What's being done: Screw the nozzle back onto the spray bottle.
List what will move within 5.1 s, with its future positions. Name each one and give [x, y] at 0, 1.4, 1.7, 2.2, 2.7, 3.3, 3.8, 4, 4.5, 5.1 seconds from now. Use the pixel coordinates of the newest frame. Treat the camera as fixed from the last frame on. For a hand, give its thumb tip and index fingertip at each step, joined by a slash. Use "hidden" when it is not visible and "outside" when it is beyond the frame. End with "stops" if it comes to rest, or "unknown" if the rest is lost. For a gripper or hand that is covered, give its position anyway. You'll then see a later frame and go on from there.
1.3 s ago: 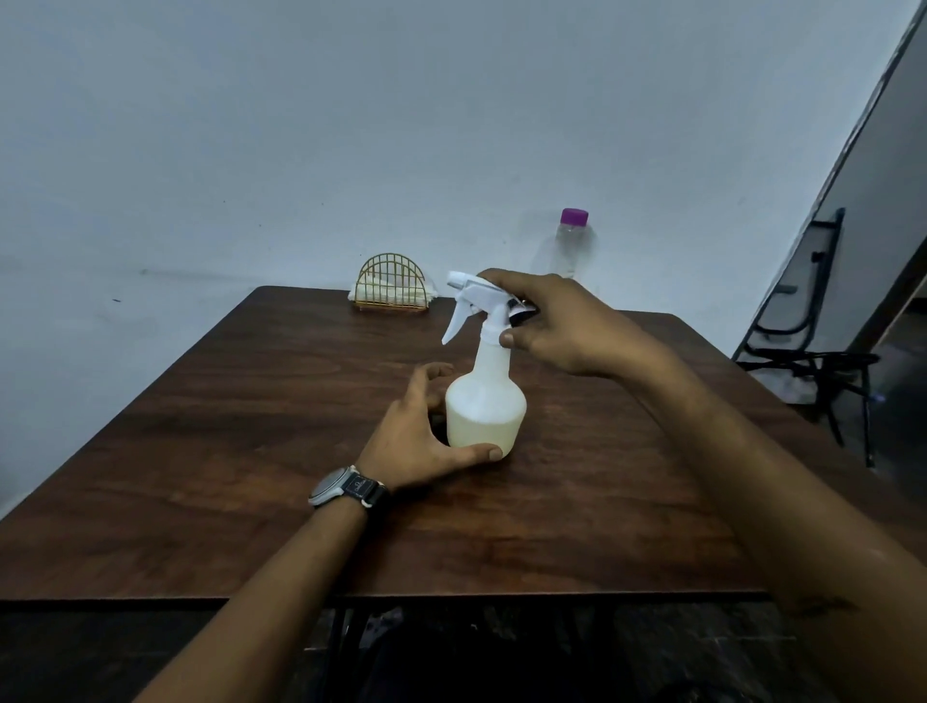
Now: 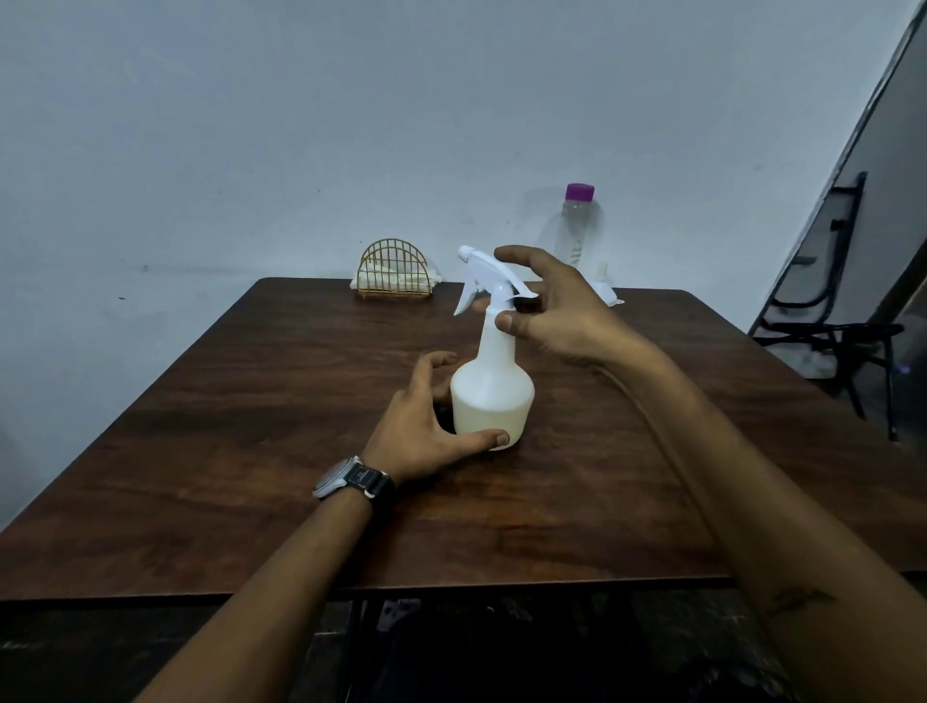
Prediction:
left hand: [503, 438]/[457, 354] [504, 435]/[453, 354] [503, 435]/[453, 353] [499, 437]/[452, 359] [499, 434]/[448, 363] [499, 434]/[446, 362] [501, 432]/[443, 365] [502, 431]/[438, 368] [506, 437]/[441, 342] [521, 421]/[440, 365]
right hand: [498, 325]/[497, 256] [488, 327]/[528, 237] [502, 322]/[521, 233] [480, 322]/[531, 239] [484, 317]/[521, 237] [445, 317]/[514, 236] [497, 326]/[513, 270] [486, 323]/[520, 275] [488, 327]/[498, 264] [476, 325]/[516, 274]

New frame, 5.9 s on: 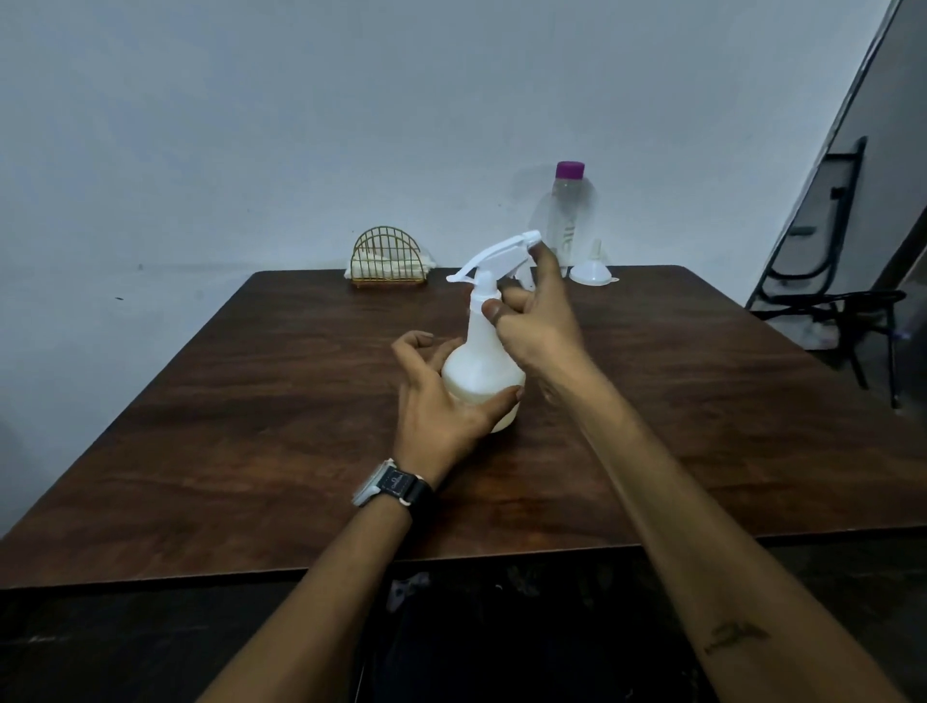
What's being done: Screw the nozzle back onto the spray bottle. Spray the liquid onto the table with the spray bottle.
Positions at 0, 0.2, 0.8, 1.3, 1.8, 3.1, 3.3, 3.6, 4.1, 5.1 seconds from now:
translucent spray bottle: [482, 373] [478, 372] [479, 375] [505, 377] [503, 372] [505, 370] [506, 371] [522, 376] [627, 391] [683, 418]
white trigger spray nozzle: [497, 259] [497, 261] [499, 261] [512, 265] [497, 261] [514, 264] [516, 264] [539, 266] [563, 276] [585, 317]
left hand: [525, 393]/[463, 325] [528, 383]/[458, 345] [537, 404]/[435, 336] [540, 402]/[462, 309] [548, 406]/[465, 328] [548, 398]/[467, 339] [552, 393]/[468, 340] [570, 417]/[469, 342] [421, 381]/[403, 336] [384, 381]/[374, 342]
right hand: [482, 306]/[523, 244] [480, 304]/[526, 250] [469, 322]/[552, 263] [515, 325]/[513, 289] [515, 313]/[502, 260] [493, 307]/[528, 238] [492, 302]/[524, 247] [483, 278]/[505, 283] [540, 297]/[535, 329] [571, 340]/[578, 366]

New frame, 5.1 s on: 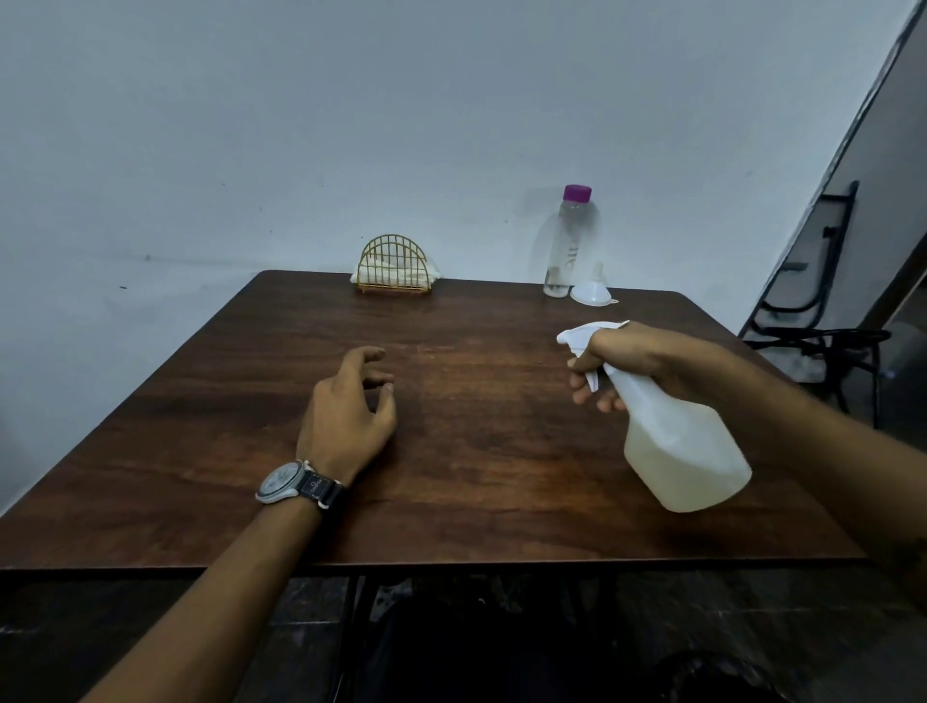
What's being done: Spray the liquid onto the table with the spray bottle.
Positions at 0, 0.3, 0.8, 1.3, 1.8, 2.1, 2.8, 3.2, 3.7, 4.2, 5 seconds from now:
translucent spray bottle: [676, 439] [746, 454] [717, 509] [676, 444] [736, 456] [728, 463] [617, 401] [617, 400] [549, 291] [510, 265] [510, 268]
white trigger spray nozzle: [587, 336] [638, 350] [574, 400] [585, 326] [629, 342] [641, 341] [647, 294] [649, 293] [576, 206] [526, 204] [520, 205]
left hand: [387, 385]/[380, 347] [388, 384]/[380, 348] [387, 386]/[378, 349] [387, 385]/[378, 348] [388, 385]/[380, 349] [389, 386]/[383, 351] [391, 387]/[386, 351] [414, 379]/[403, 343] [414, 362]/[402, 333] [410, 355]/[399, 329] [411, 354]/[400, 329]
right hand: [571, 357]/[577, 382] [634, 382]/[656, 392] [577, 442]/[594, 457] [580, 365]/[582, 363] [627, 378]/[598, 364] [625, 373]/[617, 373] [583, 401]/[620, 342] [589, 425]/[617, 366] [524, 303]/[561, 269] [488, 276]/[523, 253] [443, 265]/[441, 262]

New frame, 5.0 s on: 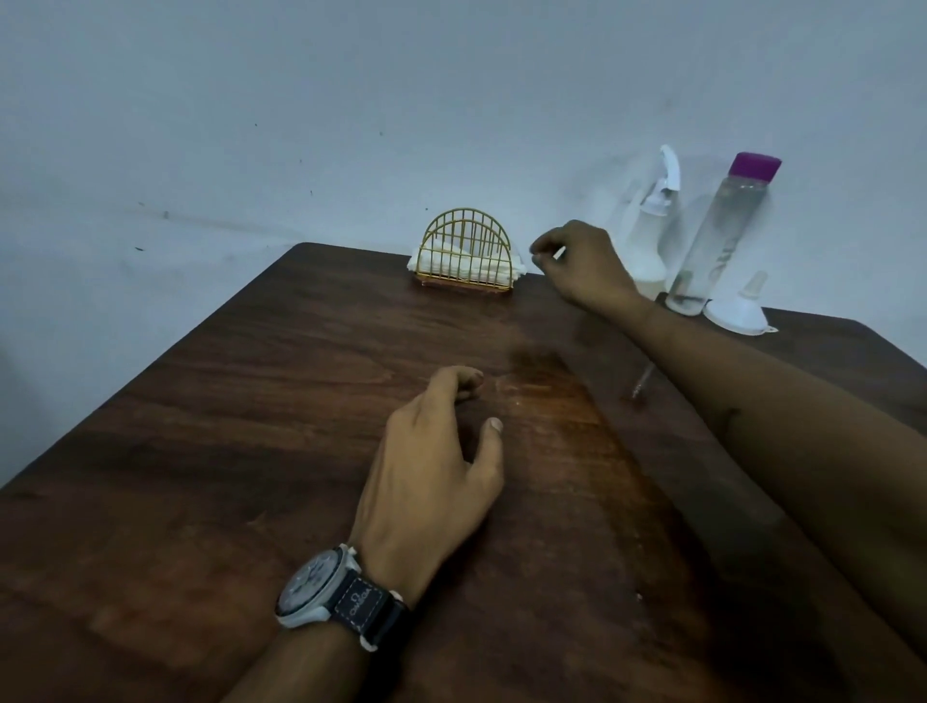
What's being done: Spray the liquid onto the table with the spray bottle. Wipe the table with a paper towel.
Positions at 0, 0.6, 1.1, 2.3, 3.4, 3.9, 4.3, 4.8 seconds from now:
white paper towel: hidden [502, 266] [515, 188] [615, 452] [738, 504] [728, 486] [715, 563] [672, 591]
left hand: [498, 414]/[482, 367] [500, 409]/[487, 362] [500, 409]/[487, 364] [629, 438]/[593, 393] [779, 484]/[653, 352] [616, 402]/[632, 303] [631, 395]/[623, 336] [528, 444]/[511, 391]
right hand: [539, 259]/[535, 253] [514, 264]/[508, 260] [555, 159]/[547, 163] [645, 516]/[643, 413] [786, 552]/[707, 454] [819, 438]/[789, 457] [768, 462]/[754, 443] [683, 548]/[667, 485]

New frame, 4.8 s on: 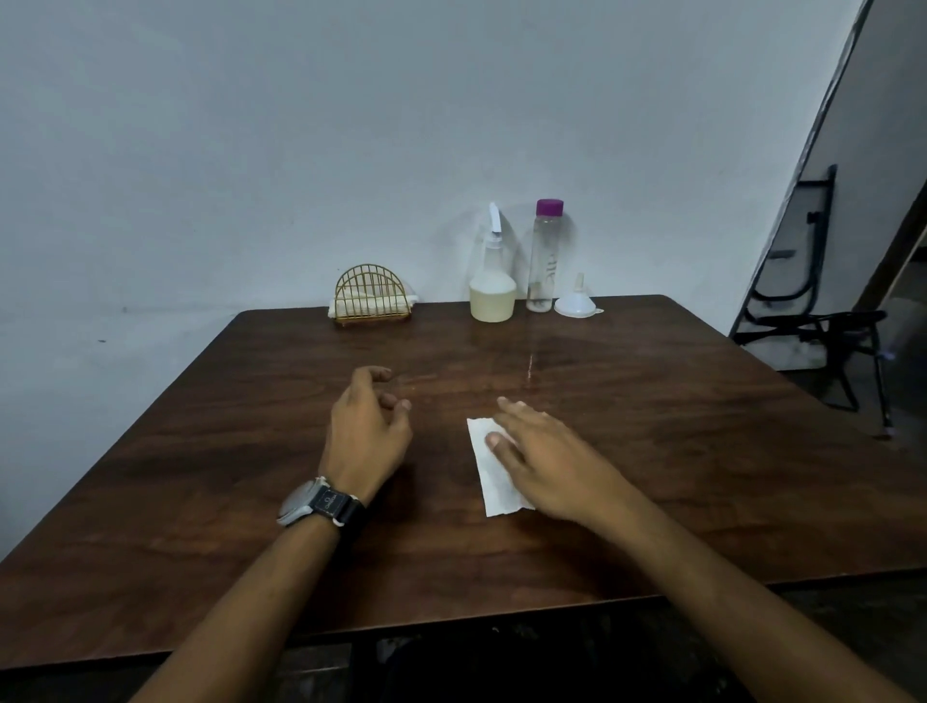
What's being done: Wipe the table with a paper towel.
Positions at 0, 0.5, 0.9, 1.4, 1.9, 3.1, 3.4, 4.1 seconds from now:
white paper towel: [500, 465] [426, 447] [378, 383] [592, 361] [436, 401] [392, 475] [497, 501] [444, 486]
left hand: [402, 399]/[388, 371] [345, 387]/[346, 383] [332, 383]/[334, 371] [335, 379]/[338, 371] [363, 381]/[363, 375] [352, 423]/[345, 407] [402, 436]/[395, 419] [369, 422]/[363, 407]
right hand: [493, 434]/[496, 411] [384, 436]/[403, 402] [342, 384]/[358, 364] [576, 350]/[582, 340] [406, 401]/[411, 370] [338, 513]/[350, 429] [459, 488]/[456, 446] [397, 477]/[405, 435]

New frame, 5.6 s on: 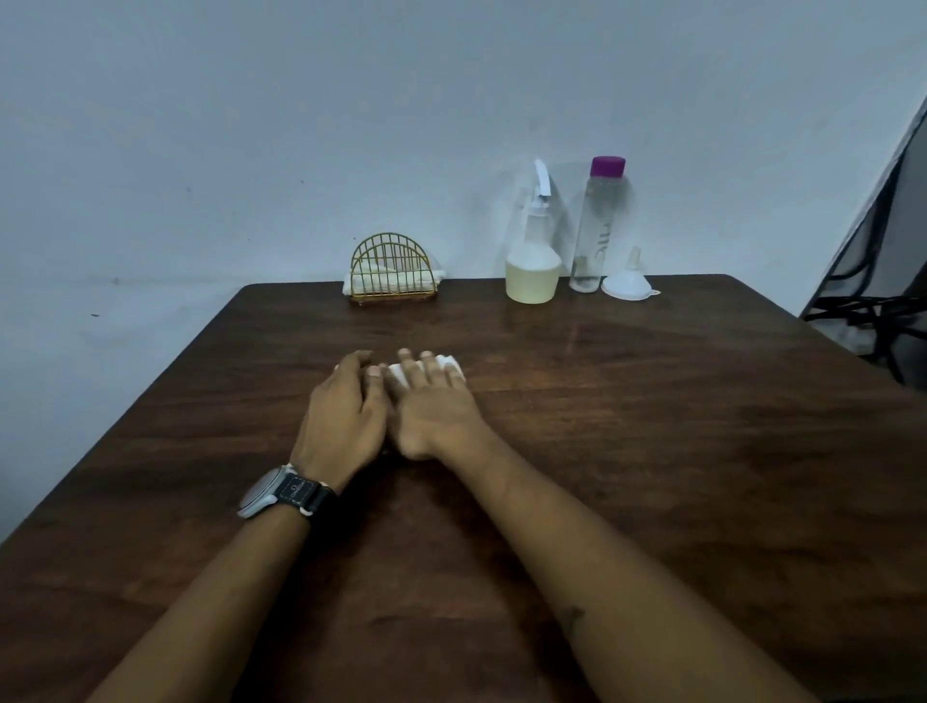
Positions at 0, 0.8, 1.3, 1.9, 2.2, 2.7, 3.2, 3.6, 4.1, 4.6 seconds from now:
white paper towel: [426, 396] [647, 378] [412, 456] [689, 479] [474, 526] [638, 548] [676, 539] [702, 560] [865, 535] outside
left hand: [372, 372]/[371, 357] [446, 361]/[442, 347] [366, 378]/[365, 359] [462, 416]/[457, 396] [405, 451]/[404, 424] [376, 489]/[372, 449] [558, 479]/[544, 435] [676, 492]/[655, 439] [797, 486]/[775, 435] outside
right hand: [381, 404]/[382, 361] [614, 358]/[617, 338] [364, 463]/[368, 410] [648, 454]/[645, 416] [412, 524]/[424, 457] [605, 531]/[581, 465] [686, 531]/[670, 506] [700, 541]/[692, 520] [922, 514]/[901, 498] outside

